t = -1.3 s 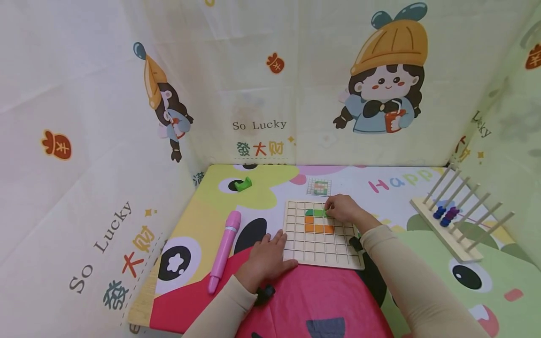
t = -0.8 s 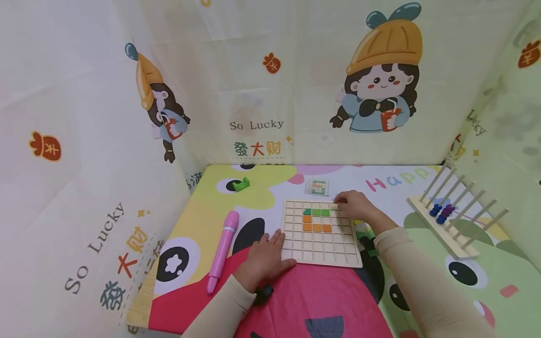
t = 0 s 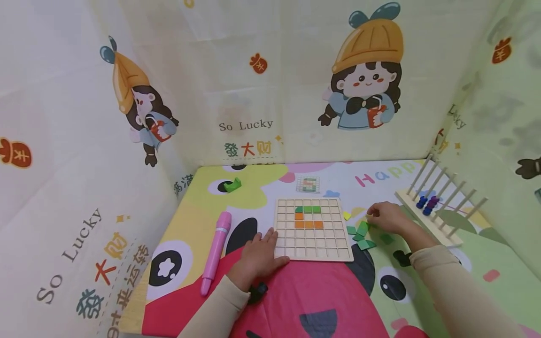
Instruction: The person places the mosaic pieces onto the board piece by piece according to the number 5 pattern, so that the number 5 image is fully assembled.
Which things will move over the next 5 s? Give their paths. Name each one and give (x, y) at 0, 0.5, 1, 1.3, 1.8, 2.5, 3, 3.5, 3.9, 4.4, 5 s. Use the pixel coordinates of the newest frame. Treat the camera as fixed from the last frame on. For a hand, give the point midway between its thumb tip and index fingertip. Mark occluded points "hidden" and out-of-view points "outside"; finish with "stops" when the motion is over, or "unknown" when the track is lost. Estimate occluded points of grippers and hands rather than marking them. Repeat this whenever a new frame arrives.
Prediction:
light green square tile: (369, 220) (372, 221) (370, 220) (364, 213) (332, 208) (324, 207) stops
right hand: (370, 220) (379, 226) (376, 222) (367, 215) (335, 207) (327, 207) (327, 209) (334, 207) (346, 212) (348, 217) (350, 217)

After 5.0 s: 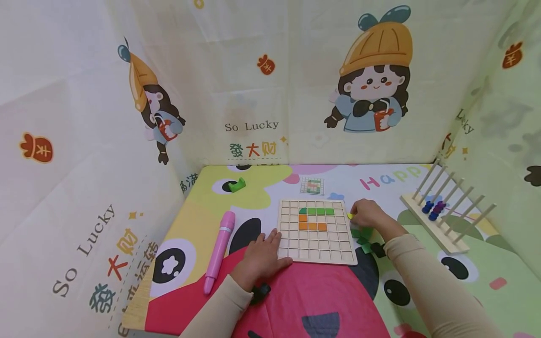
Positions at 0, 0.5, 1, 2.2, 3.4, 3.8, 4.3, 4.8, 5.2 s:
yellow rounded corner tile: (350, 216) (349, 216) (348, 215) (330, 226) stops
right hand: (355, 220) (354, 219) (348, 217) (331, 228) (332, 223) (353, 214) (377, 230) (394, 247) (390, 243)

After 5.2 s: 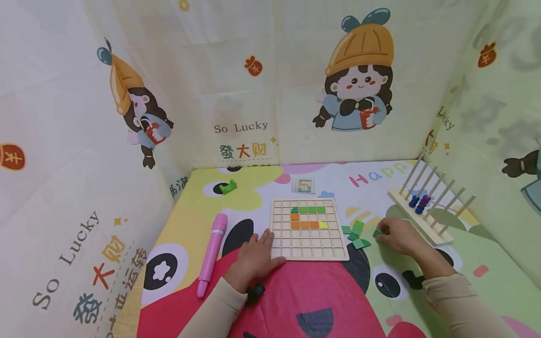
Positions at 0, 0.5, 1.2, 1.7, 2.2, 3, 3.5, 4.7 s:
green square tile: (378, 233) (342, 227) (325, 233) stops
green square tile: (353, 236) (353, 236) (353, 236) (353, 236) (353, 236) (353, 236) (356, 234) (328, 237)
right hand: (380, 237) (345, 227) (324, 234) (324, 233) (335, 221) (360, 232) (362, 237) (331, 237)

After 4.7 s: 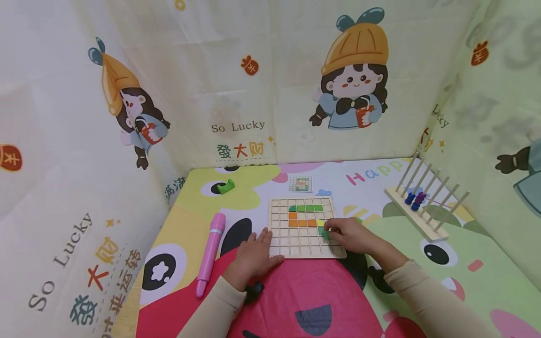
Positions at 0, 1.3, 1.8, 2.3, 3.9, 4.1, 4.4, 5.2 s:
green rounded corner tile: (364, 240) (364, 240) (364, 240) (362, 239) (346, 238) (344, 237) (333, 241) (326, 249)
right hand: (328, 234) (329, 236) (355, 227) (363, 245) (348, 242) (344, 239) (336, 242) (329, 251)

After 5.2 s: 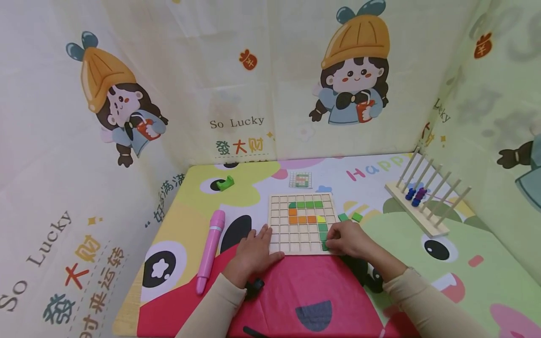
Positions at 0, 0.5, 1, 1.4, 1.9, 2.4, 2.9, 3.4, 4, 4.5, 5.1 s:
green square tile: (343, 217) (343, 217) (343, 217) (343, 216) (344, 214) (343, 214) (322, 229) (314, 242) (315, 246) stops
right hand: (328, 247) (326, 247) (352, 222) (346, 220) (344, 220) (344, 217) (323, 233) (314, 245) (315, 248) (321, 240) (349, 237)

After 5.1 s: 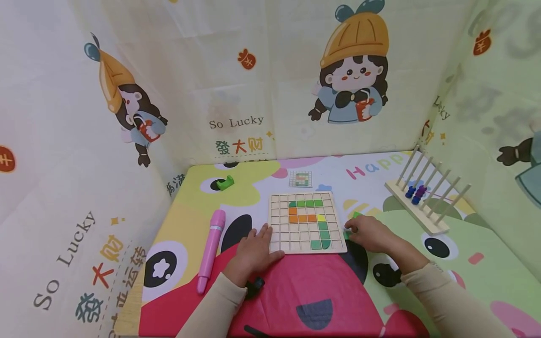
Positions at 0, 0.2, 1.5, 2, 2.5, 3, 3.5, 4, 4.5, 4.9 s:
green square tile: (347, 235) (346, 235) (314, 239) (304, 242) stops
green mosaic tile: (353, 225) (353, 225) (353, 225) (353, 225) (353, 225) (353, 225) (350, 224) (350, 225) (351, 225) (339, 224)
right hand: (349, 235) (349, 240) (317, 241) (307, 244) (306, 247) (311, 239) (348, 227) (353, 231) (353, 231) (340, 229)

